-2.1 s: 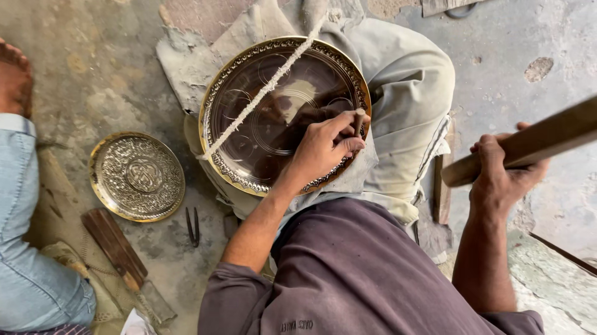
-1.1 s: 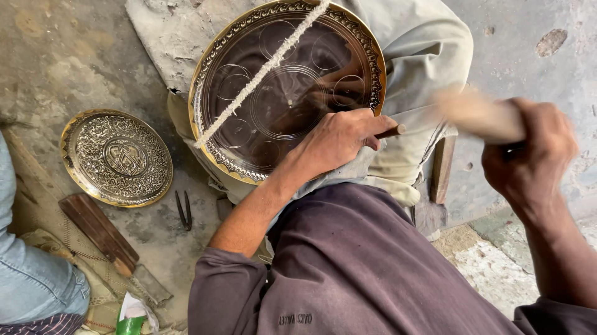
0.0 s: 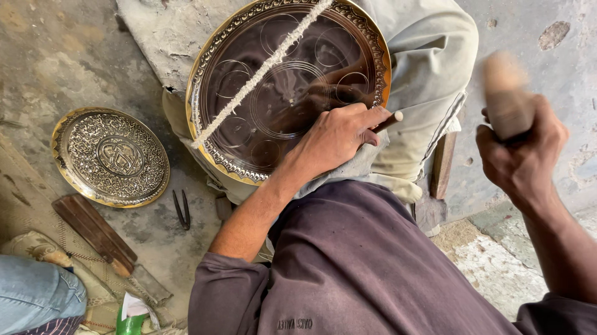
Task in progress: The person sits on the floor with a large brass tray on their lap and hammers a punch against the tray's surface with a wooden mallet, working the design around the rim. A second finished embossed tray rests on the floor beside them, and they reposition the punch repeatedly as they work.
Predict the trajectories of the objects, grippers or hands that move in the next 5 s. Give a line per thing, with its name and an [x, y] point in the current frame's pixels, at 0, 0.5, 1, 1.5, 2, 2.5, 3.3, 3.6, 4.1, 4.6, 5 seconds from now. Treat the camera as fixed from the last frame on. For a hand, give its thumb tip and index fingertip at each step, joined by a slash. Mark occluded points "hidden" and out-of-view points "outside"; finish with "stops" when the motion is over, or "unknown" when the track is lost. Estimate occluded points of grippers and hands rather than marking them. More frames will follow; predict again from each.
small metal punch: [387, 122] [377, 118] [371, 114] [362, 115] [356, 116] [353, 117] [383, 156] [382, 154] [377, 150] [369, 141] [359, 132]
wooden mallet bar: [508, 100] [501, 83] [468, 80] [436, 95] [429, 93] [430, 99] [501, 160] [445, 157] [448, 152] [469, 124] [453, 110]
left hand: [382, 139]/[392, 112] [377, 137]/[378, 111] [374, 132]/[367, 110] [371, 132]/[357, 109] [366, 131]/[350, 114] [365, 131]/[349, 118] [362, 152]/[388, 151] [361, 150]/[384, 149] [357, 156]/[383, 143] [359, 154]/[370, 134] [354, 146]/[349, 131]
right hand: [490, 123]/[502, 105] [483, 113]/[497, 92] [491, 109]/[487, 81] [480, 102]/[475, 88] [471, 95]/[462, 76] [485, 104]/[468, 84] [459, 159]/[470, 154] [449, 165]/[464, 154] [452, 156]/[463, 145] [444, 154]/[458, 135] [440, 143]/[454, 128]

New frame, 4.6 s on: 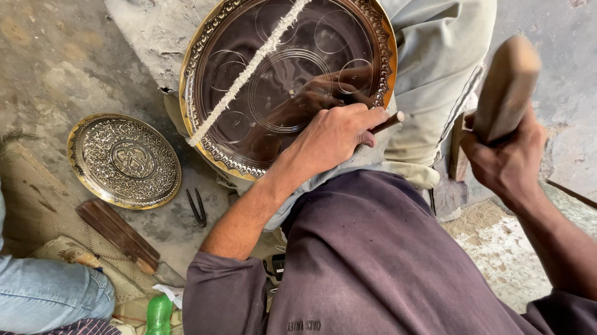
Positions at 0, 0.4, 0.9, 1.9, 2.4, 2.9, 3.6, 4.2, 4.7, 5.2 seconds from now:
small metal punch: [386, 124] [374, 114] [361, 110] [353, 111] [386, 157] [378, 162] [377, 153] [373, 147] [369, 134] [361, 125]
wooden mallet bar: [504, 95] [483, 81] [440, 91] [440, 71] [469, 168] [445, 178] [466, 160] [436, 150] [443, 130] [456, 99]
left hand: [376, 139]/[387, 116] [369, 131]/[363, 115] [367, 130]/[353, 116] [363, 133]/[346, 120] [363, 158]/[393, 152] [361, 158]/[383, 155] [355, 152]/[377, 146] [357, 157]/[369, 140] [357, 148]/[362, 130] [354, 142]/[354, 121]
right hand: [474, 133]/[490, 110] [469, 120]/[485, 102] [486, 111]/[476, 93] [474, 105]/[470, 71] [461, 155]/[481, 145] [448, 165]/[466, 164] [452, 165]/[471, 157] [454, 150]/[459, 147] [446, 143]/[453, 133] [438, 135]/[449, 110]

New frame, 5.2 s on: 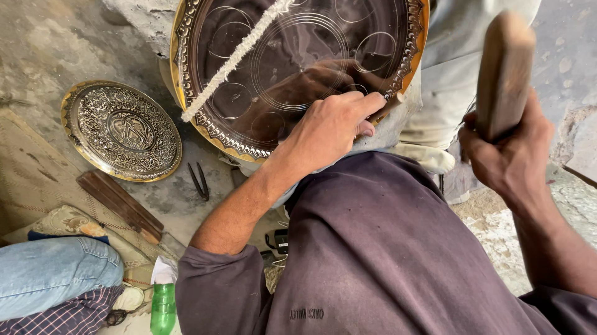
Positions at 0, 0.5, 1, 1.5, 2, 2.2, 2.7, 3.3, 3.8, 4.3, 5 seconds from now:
large round brass tray: [299, 54] [299, 54] [299, 54] [299, 54] [305, 76] [296, 87] [288, 71] [290, 57] stops
small metal punch: [385, 109] [373, 98] [358, 98] [359, 108] [182, 139] [166, 141] [161, 136] [398, 56] [374, 51] [383, 44] [353, 56]
wooden mallet bar: [503, 82] [450, 84] [435, 92] [441, 104] [447, 48] [457, 16] outside [579, 32] outside outside [500, 31]
left hand: [375, 128]/[378, 104] [366, 119]/[358, 102] [360, 115]/[349, 101] [359, 125]/[347, 112] [207, 142]/[184, 127] [191, 141]/[177, 135] [186, 128]/[168, 119] [412, 75]/[402, 33] [395, 69]/[376, 41] [405, 65]/[385, 36] [384, 64]/[368, 49]
right hand: [474, 125]/[492, 95] [475, 123]/[476, 101] [479, 116]/[476, 91] [477, 123]/[470, 98] [411, 86]/[438, 49] [424, 37]/outside [395, 9]/outside [511, 100]/[551, 59] [583, 84]/[579, 82] outside outside

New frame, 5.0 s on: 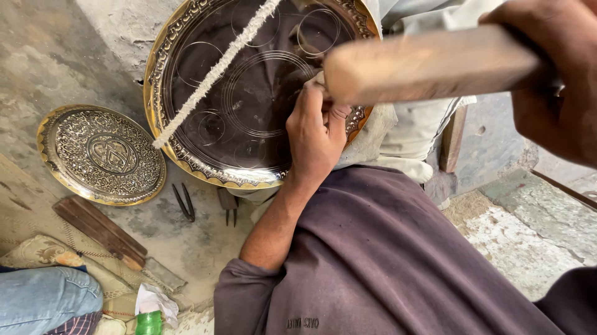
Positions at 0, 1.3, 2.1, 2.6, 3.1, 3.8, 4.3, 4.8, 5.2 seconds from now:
small metal punch: [323, 86] [342, 79] [339, 85] [328, 93] [333, 83] [333, 92] [378, 96] [399, 115] [390, 108]
wooden mallet bar: [448, 64] [442, 3] [536, 60] [463, 50] [475, 60] [492, 74] [553, 63] [501, 98] [479, 104]
left hand: [350, 93]/[336, 79] [364, 93]/[346, 78] [357, 97]/[341, 77] [352, 99]/[333, 87] [359, 93]/[338, 81] [353, 100]/[337, 82] [385, 114]/[383, 82] [391, 123]/[408, 103] [382, 118]/[399, 98]
right hand: [531, 57]/[495, 18] [500, 23]/[495, 1] [528, 77]/[518, 52] [512, 60]/[491, 40] unknown

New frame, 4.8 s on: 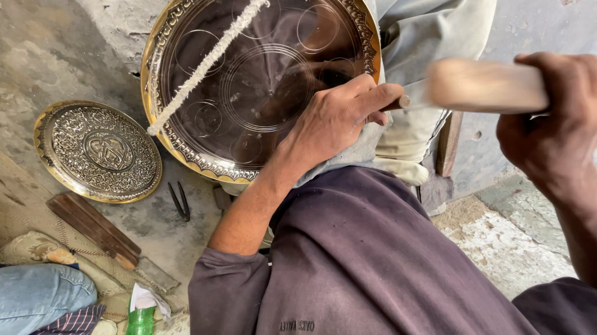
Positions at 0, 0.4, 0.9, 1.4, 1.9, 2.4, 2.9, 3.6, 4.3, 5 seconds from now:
small metal punch: [394, 103] [385, 96] [376, 87] [369, 89] [359, 87] [348, 87] [344, 86] [368, 105] [376, 121] [381, 133]
wooden mallet bar: [496, 87] [474, 93] [467, 66] [458, 67] [443, 53] [424, 45] [423, 19] [467, 62] [518, 109] [494, 128]
left hand: [386, 113]/[403, 90] [377, 107]/[393, 85] [376, 105]/[378, 75] [372, 104]/[372, 74] [365, 102]/[356, 73] [361, 101]/[345, 77] [362, 103]/[345, 80] [374, 122]/[369, 100] [366, 129]/[381, 111] [362, 132]/[388, 124]
right hand: [529, 86]/[523, 61] [517, 87]/[528, 64] [517, 76]/[520, 45] [515, 68]/[516, 40] [500, 63]/[485, 30] [487, 46]/[467, 17] [479, 42]/[451, 12] [496, 99]/[494, 63] [492, 129]/[510, 115] [487, 135]/[499, 116]

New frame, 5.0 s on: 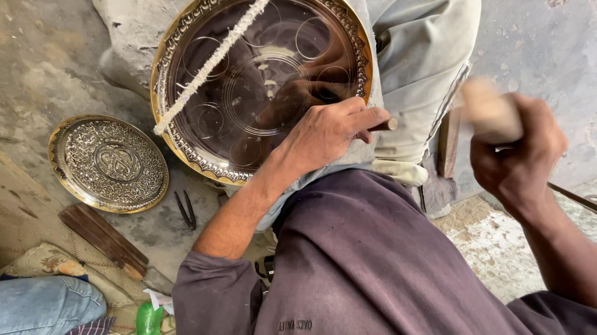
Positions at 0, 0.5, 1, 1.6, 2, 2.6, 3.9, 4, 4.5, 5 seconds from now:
small metal punch: [382, 125] [379, 117] [371, 112] [356, 99] [347, 96] [340, 98] [373, 143] [375, 141] [369, 134] [372, 130]
wooden mallet bar: [494, 114] [511, 90] [448, 102] [443, 79] [420, 69] [423, 50] [440, 141] [477, 133] [437, 132] [474, 105]
left hand: [364, 125]/[389, 115] [359, 123]/[383, 106] [367, 125]/[379, 100] [360, 116]/[355, 93] [355, 115]/[340, 97] [351, 115]/[335, 99] [357, 143]/[381, 133] [359, 143]/[380, 131] [363, 150]/[375, 122] [364, 145]/[373, 119]
right hand: [488, 121]/[498, 101] [480, 109]/[486, 97] [481, 97]/[486, 82] [467, 95]/[470, 73] [468, 86]/[463, 50] [462, 78]/[461, 51] [456, 135]/[476, 118] [453, 136]/[467, 126] [454, 131]/[462, 123] [450, 133]/[457, 111]

